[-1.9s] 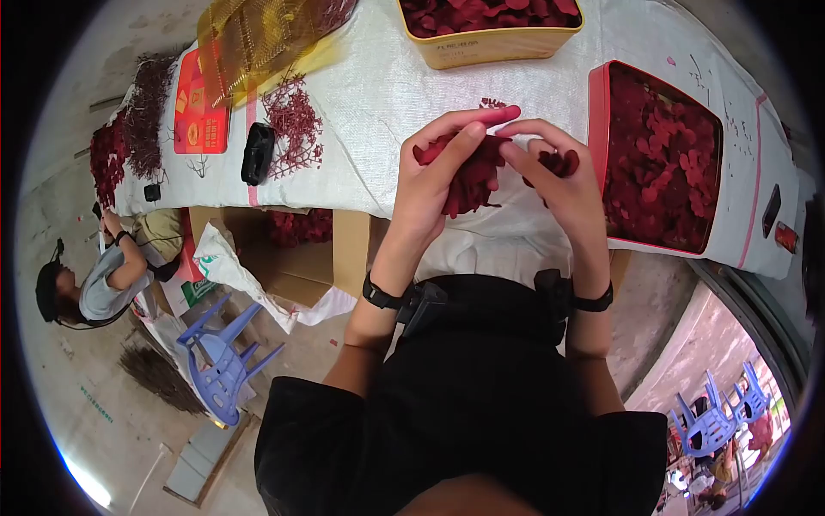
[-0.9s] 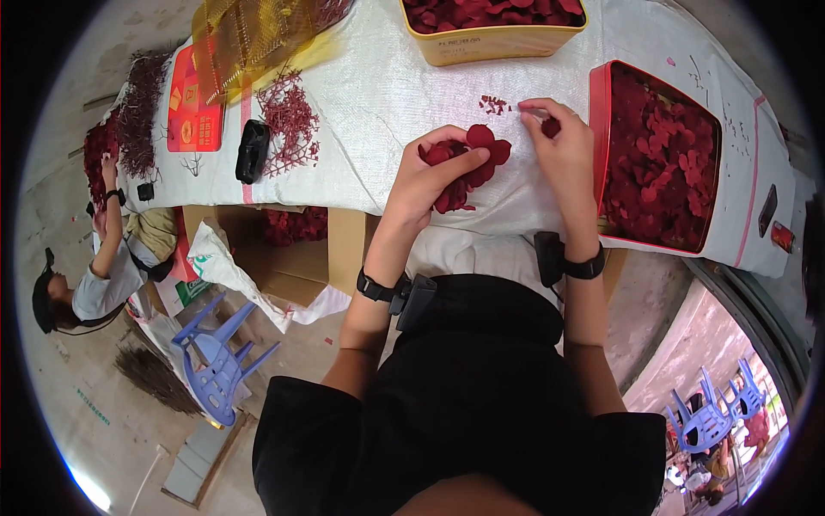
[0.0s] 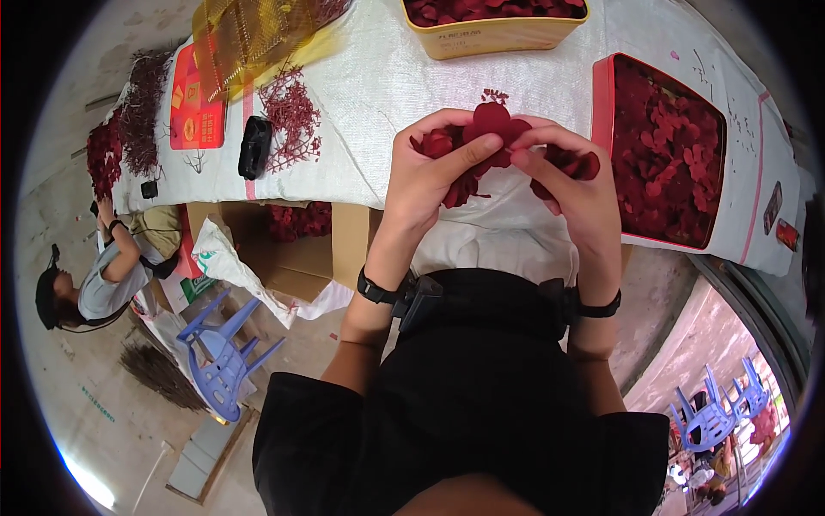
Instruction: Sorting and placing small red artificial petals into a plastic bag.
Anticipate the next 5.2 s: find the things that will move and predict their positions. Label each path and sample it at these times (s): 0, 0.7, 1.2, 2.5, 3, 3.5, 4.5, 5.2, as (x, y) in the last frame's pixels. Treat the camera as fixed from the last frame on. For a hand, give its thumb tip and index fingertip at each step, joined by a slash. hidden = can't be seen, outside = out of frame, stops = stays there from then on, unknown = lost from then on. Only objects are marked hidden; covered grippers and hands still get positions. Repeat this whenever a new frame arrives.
bunch of loose red petals: (452, 163) (461, 173) (470, 169) (443, 238) (441, 180) (429, 164) (440, 129) (461, 153)
stacked bunch of red petals: (566, 168) (575, 171) (584, 166) (588, 264) (559, 177) (542, 155) (522, 114) (580, 145)
red four-petal flower: (495, 128) (515, 136) (540, 141) (552, 212) (498, 151) hidden hidden hidden
red four-petal flower: hidden hidden hidden hidden hidden (474, 134) (481, 115) (509, 119)
left hand: (492, 138)/(489, 125) (501, 145)/(499, 135) (510, 148)/(513, 140) (516, 252)/(541, 239) (480, 158)/(478, 147) (419, 103)/(462, 108) (467, 123)/(455, 116) (503, 126)/(504, 120)
right hand: (522, 155)/(516, 148) (524, 157)/(527, 142) (530, 148)/(561, 146) (533, 230)/(581, 232) (517, 150)/(506, 145) (502, 122)/(519, 152) (509, 109)/(510, 97) (528, 125)/(524, 118)

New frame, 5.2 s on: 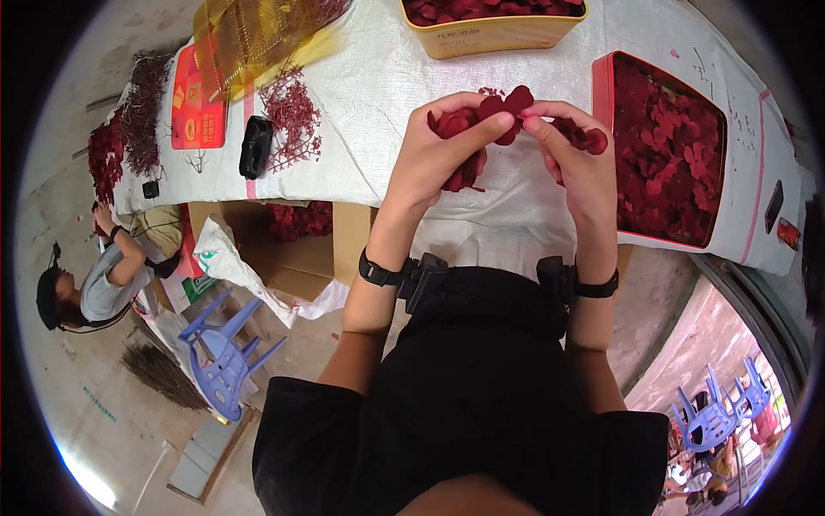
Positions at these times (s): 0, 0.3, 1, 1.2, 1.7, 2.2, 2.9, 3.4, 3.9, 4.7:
bunch of loose red petals: (459, 146) (464, 152) (466, 155) (463, 157) (470, 173) (483, 164) (476, 160) (497, 154) (454, 170) (417, 166)
stacked bunch of red petals: (579, 138) (593, 156) (587, 153) (591, 158) (604, 186) (605, 186) (593, 170) (585, 158) (581, 178) (513, 125)
red four-petal flower: (507, 112) (522, 118) (531, 128) (533, 133) (552, 149) (563, 144) hidden hidden hidden hidden
red four-petal flower: hidden hidden hidden hidden hidden hidden hidden hidden (506, 128) (438, 136)
left hand: (501, 119)/(501, 112) (514, 128)/(512, 122) (519, 133)/(518, 126) (514, 141)/(520, 127) (522, 150)/(534, 131) (539, 146)/(542, 132) (531, 161)/(520, 124) (533, 171)/(536, 115) (491, 136)/(504, 124) (432, 128)/(436, 127)
right hand: (526, 118)/(522, 111) (539, 133)/(538, 120) (534, 127)/(538, 108) (528, 137)/(539, 125) (555, 141)/(580, 158) (563, 133)/(580, 135) (563, 127)/(564, 151) (541, 138)/(545, 127) (551, 156)/(545, 140) (495, 122)/(497, 110)

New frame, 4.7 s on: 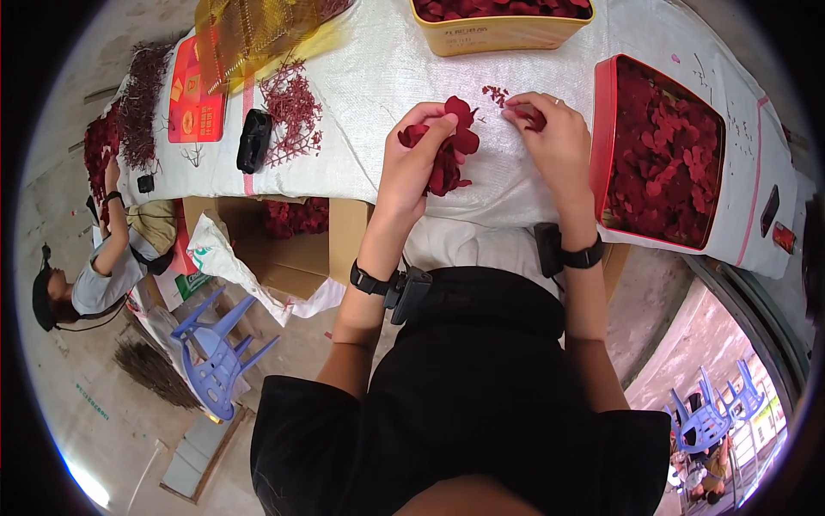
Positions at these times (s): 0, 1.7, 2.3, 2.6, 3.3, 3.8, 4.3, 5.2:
bunch of loose red petals: (437, 155) (491, 148) (492, 140) (496, 157) (451, 142) (439, 134) (446, 145) (442, 141)
stacked bunch of red petals: (531, 119) (608, 146) (610, 144) (604, 154) (563, 162) (587, 147) (571, 137) (562, 131)
red four-petal flower: (459, 125) (547, 125) (552, 123) (561, 133) hidden hidden hidden hidden
red four-petal flower: hidden hidden hidden hidden (499, 149) (518, 128) (505, 126) (495, 129)
left hand: (454, 117)/(457, 116) (541, 130)/(538, 123) (544, 127)/(541, 121) (544, 143)/(541, 133) (436, 79)/(451, 79) (451, 87)/(471, 91) (494, 133)/(496, 121) (484, 131)/(478, 117)
right hand: (512, 115)/(515, 103) (559, 132)/(561, 126) (560, 121)/(569, 110) (560, 125)/(568, 123) (520, 148)/(521, 147) (542, 127)/(538, 133) (527, 125)/(525, 129) (516, 127)/(515, 126)

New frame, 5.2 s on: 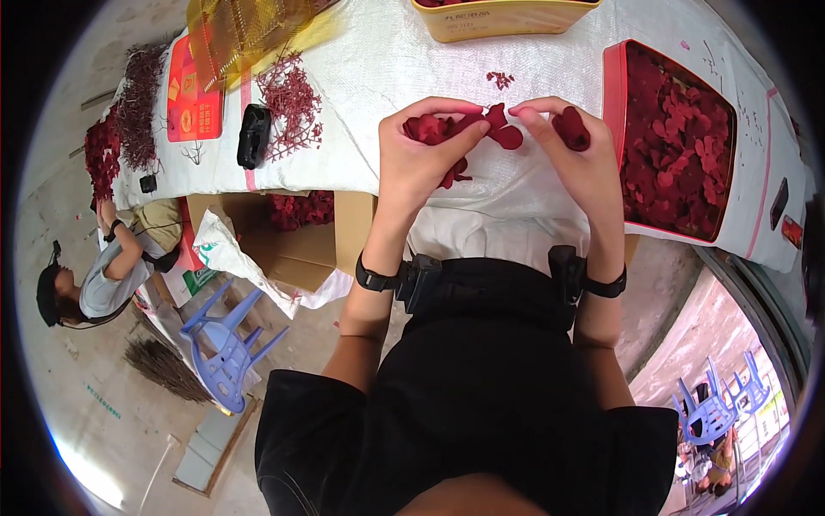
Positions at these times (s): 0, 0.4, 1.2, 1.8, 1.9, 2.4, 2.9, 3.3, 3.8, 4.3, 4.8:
bunch of loose red petals: (438, 142) (443, 156) (445, 149) (483, 162) (489, 163) (506, 164) (499, 171) (507, 175) (517, 190) (510, 220) (497, 183)
stacked bunch of red petals: (571, 129) (550, 124) (580, 103) (614, 162) (617, 163) (627, 165) (626, 189) (630, 193) (641, 223) (648, 267) (625, 170)
red four-petal flower: (496, 128) (497, 145) (499, 124) (546, 137) (555, 140) (570, 151) (577, 158) (583, 164) (601, 180) (609, 219) (584, 163)
left hand: (484, 130)/(477, 114) (487, 147)/(482, 122) (490, 133)/(479, 108) (540, 147)/(528, 114) (548, 152)/(536, 118) (563, 161)/(552, 128) (559, 165)/(555, 127) (564, 164)/(568, 143) (571, 164)/(577, 156) (579, 197)/(587, 191) (530, 126)/(543, 130)
right hand: (520, 125)/(519, 124) (510, 120)/(508, 127) (535, 93)/(535, 85) (553, 155)/(557, 140) (558, 158)/(562, 138) (566, 169)/(571, 143) (563, 168)/(583, 166) (563, 179)/(594, 175) (582, 180)/(616, 188) (584, 204)/(631, 219) (589, 141)/(600, 142)

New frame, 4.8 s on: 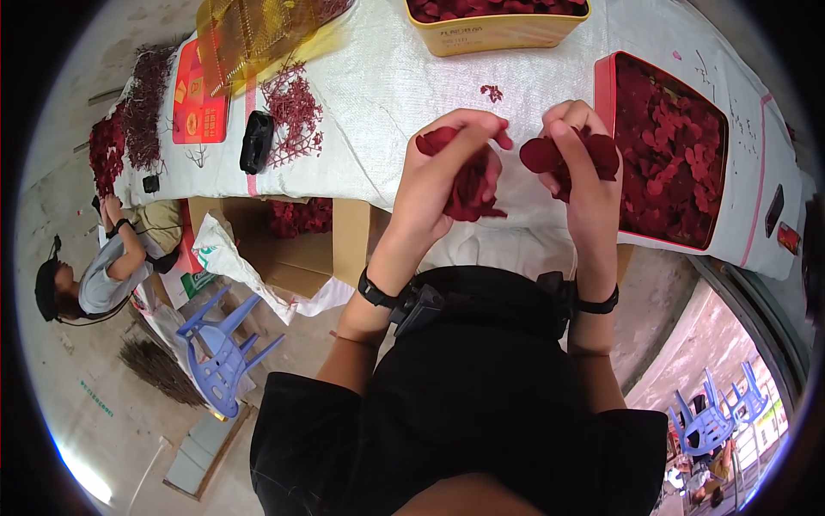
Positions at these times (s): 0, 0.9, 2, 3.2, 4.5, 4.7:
bunch of loose red petals: (464, 175) (413, 144) (394, 155) (441, 149) (477, 205) (474, 215)
stacked bunch of red petals: (577, 159) (511, 164) (493, 113) (549, 151) (594, 203) (603, 203)
red four-petal flower: hidden hidden (426, 120) (499, 123) (567, 175) (572, 185)
left hand: (490, 126)/(504, 129) (380, 90)/(391, 102) (420, 118)/(427, 123) (486, 125)/(487, 118) (527, 165)/(544, 148) (527, 173)/(550, 157)
right hand: (543, 136)/(554, 136) (466, 154)/(477, 162) (482, 111)/(486, 98) (510, 132)/(514, 113) (562, 158)/(572, 150) (557, 161)/(577, 154)

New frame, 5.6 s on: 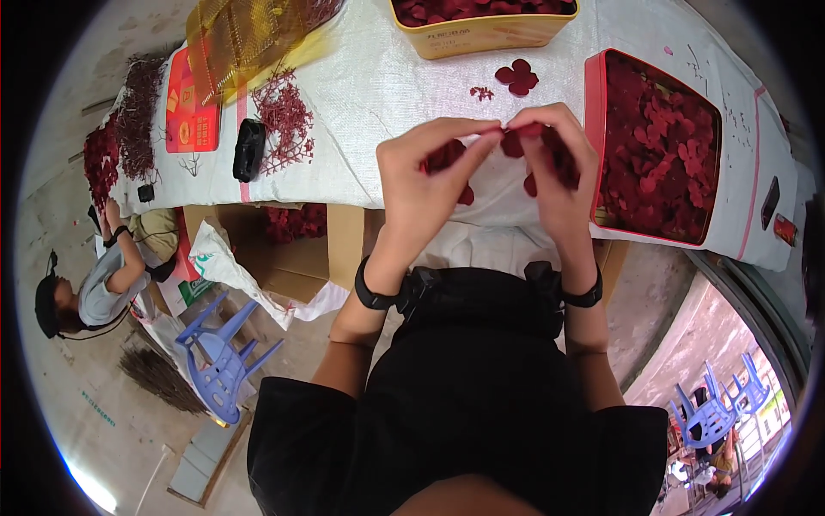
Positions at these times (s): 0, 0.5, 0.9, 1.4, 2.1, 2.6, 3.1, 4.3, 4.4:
bunch of loose red petals: (447, 164) (481, 80) (557, 89) (382, 152) (369, 163) (383, 143) (379, 177) (395, 190) (406, 189)
stacked bunch of red petals: (554, 161) (600, 168) (633, 162) (514, 107) (496, 98) (545, 125) (510, 154) (550, 166) (563, 179)
red four-petal flower: (517, 77) (531, 80) (537, 83) (440, 103) (414, 91) (454, 92) (470, 101) (508, 133) (519, 137)
left hand: (491, 143)/(494, 128) (540, 76)/(545, 60) (573, 90)/(573, 81) (399, 98)/(406, 92) (381, 99)/(394, 104) (415, 85)/(421, 89) (420, 114)/(432, 114) (461, 145)/(464, 131) (466, 151)/(474, 139)
right hand: (525, 133)/(528, 125) (589, 125)/(585, 146) (601, 138)/(615, 161) (484, 91)/(495, 97) (463, 86)/(467, 83) (489, 102)/(491, 96) (469, 125)/(464, 110) (495, 149)/(492, 122) (511, 156)/(508, 136)

